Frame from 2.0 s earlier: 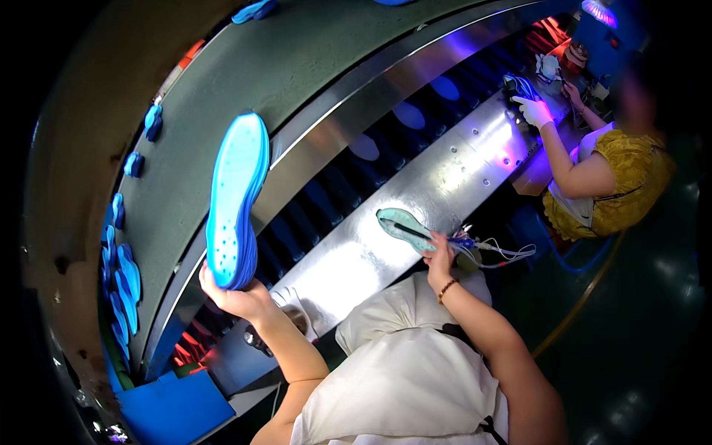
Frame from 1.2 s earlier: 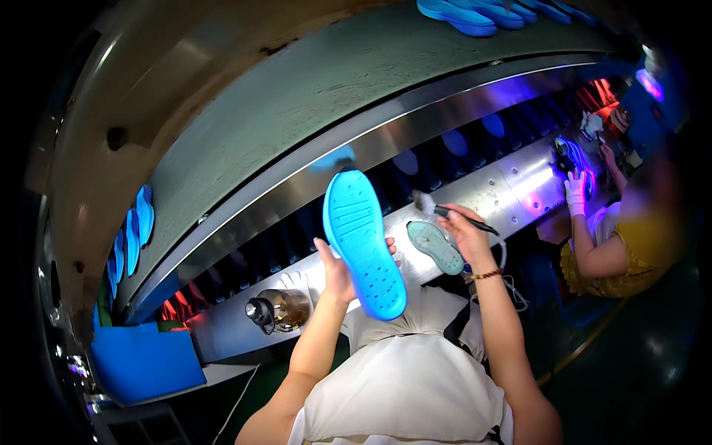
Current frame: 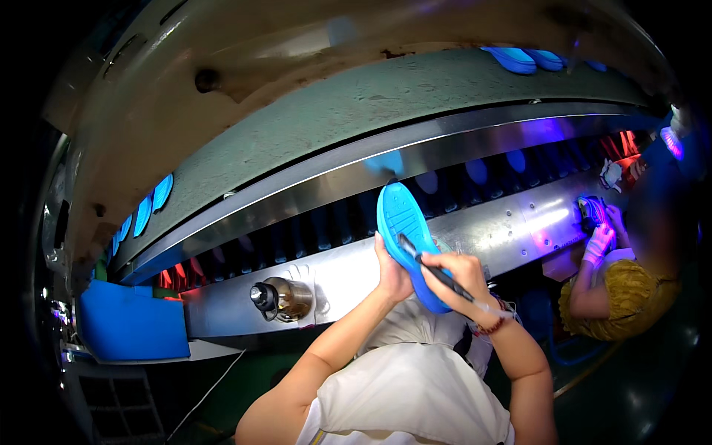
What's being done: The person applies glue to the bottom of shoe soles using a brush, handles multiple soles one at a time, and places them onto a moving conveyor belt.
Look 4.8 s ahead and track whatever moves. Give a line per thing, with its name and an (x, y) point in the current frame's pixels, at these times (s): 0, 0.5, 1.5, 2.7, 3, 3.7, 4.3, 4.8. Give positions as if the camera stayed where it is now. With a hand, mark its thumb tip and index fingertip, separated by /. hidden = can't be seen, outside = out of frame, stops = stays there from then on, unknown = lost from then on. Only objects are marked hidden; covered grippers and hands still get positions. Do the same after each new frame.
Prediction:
blue shoe sole: (409, 243) (429, 254) (382, 209) (449, 214) (447, 251) (419, 253) (404, 251) (384, 235)
black glue brush with tube: (439, 274) (450, 265) (473, 265) (451, 292) (456, 301) (476, 271) (448, 243) (431, 280)
left hand: (375, 233)/(423, 227) (383, 226)/(441, 228) (332, 200)/(402, 184) (401, 217)/(430, 223) (422, 238)/(435, 252) (381, 223)/(403, 240) (358, 213)/(416, 216) (327, 208)/(389, 193)
right hand: (429, 272)/(427, 260) (438, 270)/(435, 256) (456, 278)/(453, 263) (442, 303)/(433, 290) (447, 309)/(438, 301) (470, 283)/(465, 270) (438, 251)/(436, 238) (419, 286)/(416, 270)

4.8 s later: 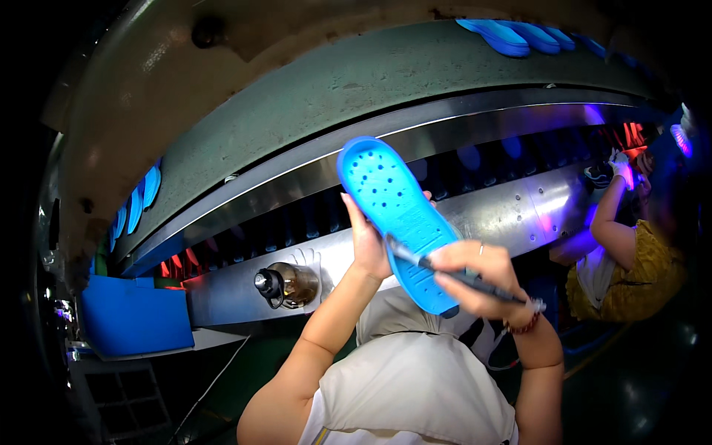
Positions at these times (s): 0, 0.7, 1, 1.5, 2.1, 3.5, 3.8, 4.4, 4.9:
blue shoe sole: (402, 222) (376, 188) (400, 161) (414, 154) (455, 192) (441, 220) (426, 220) (435, 168) (367, 57)
black glue brush with tube: (456, 274) (462, 284) (457, 236) (459, 267) (458, 268) (464, 241) (476, 217) (508, 252) (481, 231)
left hand: (340, 194)/(406, 177) (313, 165)/(376, 144) (348, 181)/(402, 161) (368, 178)/(405, 163) (407, 176)/(438, 187) (407, 209)/(433, 215) (402, 211)/(428, 216) (376, 168)/(400, 165) (337, 78)/(378, 71)
right hand: (444, 279)/(441, 264) (460, 287)/(454, 277) (460, 249)/(455, 232) (447, 278)/(441, 261) (457, 275)/(450, 265) (462, 241)/(454, 236) (469, 213)/(467, 206) (523, 249)/(513, 246) (487, 230)/(481, 223)

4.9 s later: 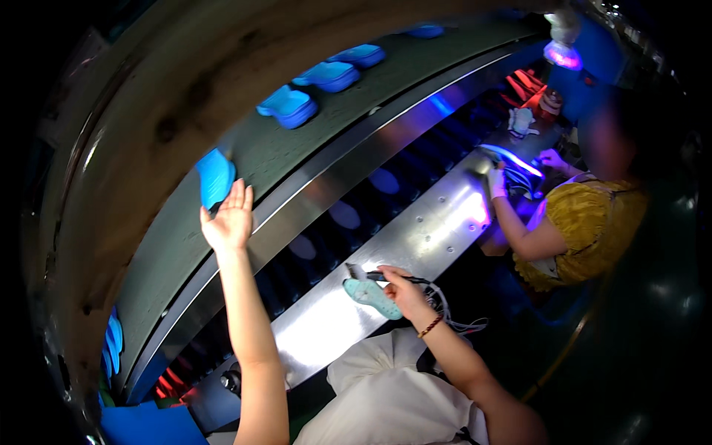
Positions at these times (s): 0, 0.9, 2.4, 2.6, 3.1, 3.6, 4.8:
blue shoe sole: (216, 176) (214, 176) (195, 202) stops
black glue brush with tube: (382, 276) (394, 294) (399, 269) (386, 272) (352, 272) (345, 337) (346, 338)
blue shoe sole: (287, 107) (287, 107) (289, 329) (301, 318) (330, 314) (306, 308) (253, 302)
left hand: (201, 207)/(230, 183) (200, 202)/(222, 189) (277, 346)/(304, 306) (257, 312)/(306, 293) (290, 301)/(345, 284) (275, 302)/(318, 286) (225, 307)/(264, 270)
right hand: (386, 273)/(379, 269) (394, 288)/(385, 288) (397, 269)/(394, 262) (387, 272)/(382, 264) (349, 272)/(345, 264) (333, 341)/(330, 332) (343, 347)/(331, 340)

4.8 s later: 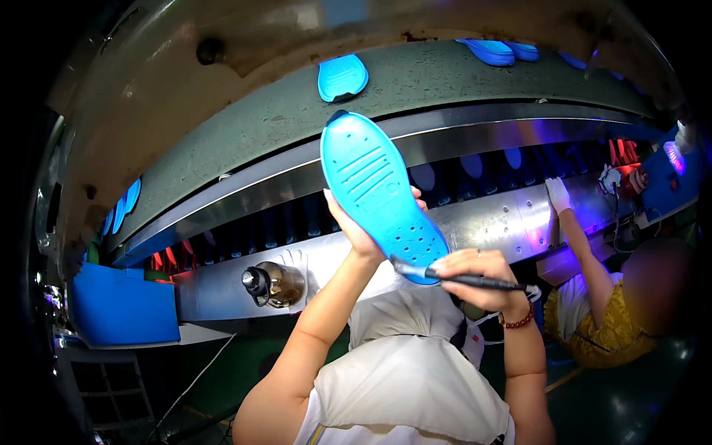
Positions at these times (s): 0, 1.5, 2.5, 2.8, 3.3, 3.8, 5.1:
black glue brush with tube: (458, 278) (468, 293) (469, 280) (450, 253) (460, 252) (482, 246) (453, 299)
blue shoe sole: (382, 198) (444, 249) (403, 236) (389, 238) (399, 240) (425, 238) (383, 218)
left hand: (326, 191)/(399, 172) (415, 239)/(432, 244) (349, 212)/(371, 222) (358, 196)/(407, 196) (380, 197)/(417, 196) (393, 192)/(444, 189) (327, 191)/(393, 169)
right hand: (448, 286)/(443, 274) (457, 304)/(450, 294) (457, 294)/(448, 279) (436, 262)/(432, 245) (446, 256)/(439, 244) (474, 250)/(468, 236) (435, 311)/(428, 297)

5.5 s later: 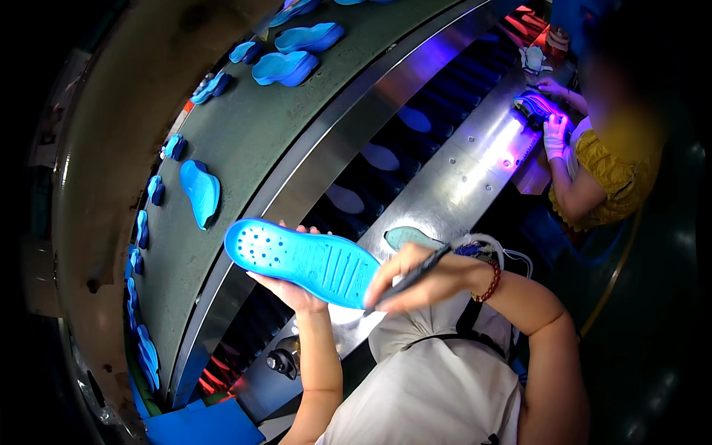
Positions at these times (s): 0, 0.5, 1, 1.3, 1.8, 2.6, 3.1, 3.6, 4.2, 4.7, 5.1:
black glue brush with tube: (406, 279) (388, 285) (380, 250) (376, 262) (371, 302) (376, 310) (389, 336) (404, 329) (354, 309) (357, 278) (356, 284)
blue shoe sole: (305, 261) (295, 259) (271, 231) (292, 214) (313, 210) (303, 219) (365, 291) (344, 313) (350, 306) (347, 301) (344, 295)
left hand: (250, 272)/(285, 223) (239, 270)/(272, 222) (233, 258)/(265, 207) (266, 257)/(294, 218) (287, 253)/(311, 218) (276, 268)/(295, 241) (316, 296)/(345, 290) (306, 322)/(329, 308) (332, 313)/(347, 307) (323, 310)/(341, 303) (322, 304)/(339, 292)
right hand: (386, 310)/(371, 299) (381, 299)/(368, 288) (364, 262)/(353, 254) (358, 275)/(348, 261) (364, 306)/(355, 293) (373, 320)/(360, 315) (384, 347)/(372, 346) (398, 334)/(384, 333) (336, 318)/(351, 321) (344, 272)/(355, 281) (345, 293)/(352, 280)

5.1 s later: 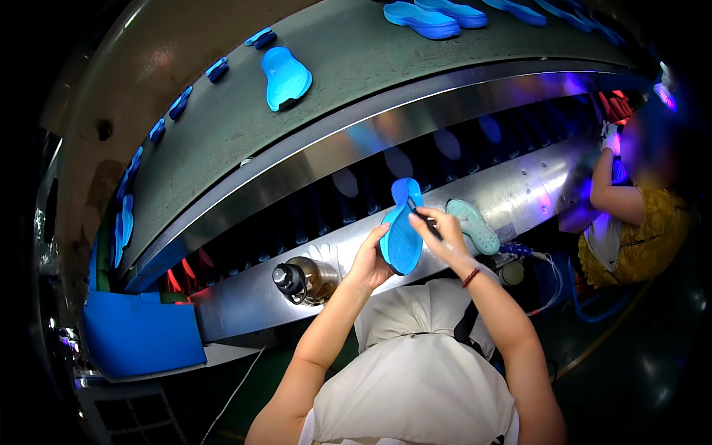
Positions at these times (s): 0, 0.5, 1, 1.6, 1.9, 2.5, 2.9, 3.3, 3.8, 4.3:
black glue brush with tube: (423, 219) (443, 226) (510, 209) (504, 209) (500, 210) (512, 204) (534, 182) (492, 173) (468, 189) (492, 175)
blue shoe sole: (403, 227) (388, 222) (378, 147) (330, 58) stops
blue shoe sole: (422, 20) (422, 20) (422, 20) (422, 20) (422, 20) (439, 65) (432, 137) (464, 205) (456, 212) (462, 207)
left hand: (383, 223)/(398, 223) (358, 222)/(383, 221) (312, 156)/(357, 143) (305, 81)/(316, 81) (427, 50)/(389, 32) (413, 76)/(408, 81) (395, 185)/(432, 166) (411, 194)/(472, 186) (410, 200)/(447, 189) (413, 187)/(465, 180)
right hand: (412, 222)/(417, 217) (464, 200)/(443, 217) (535, 208)/(519, 205) (503, 204)/(494, 199) (495, 211)/(489, 203) (514, 204)/(508, 199) (537, 186)/(532, 176) (494, 171)/(488, 166) (459, 189)/(456, 180) (483, 180)/(476, 173)

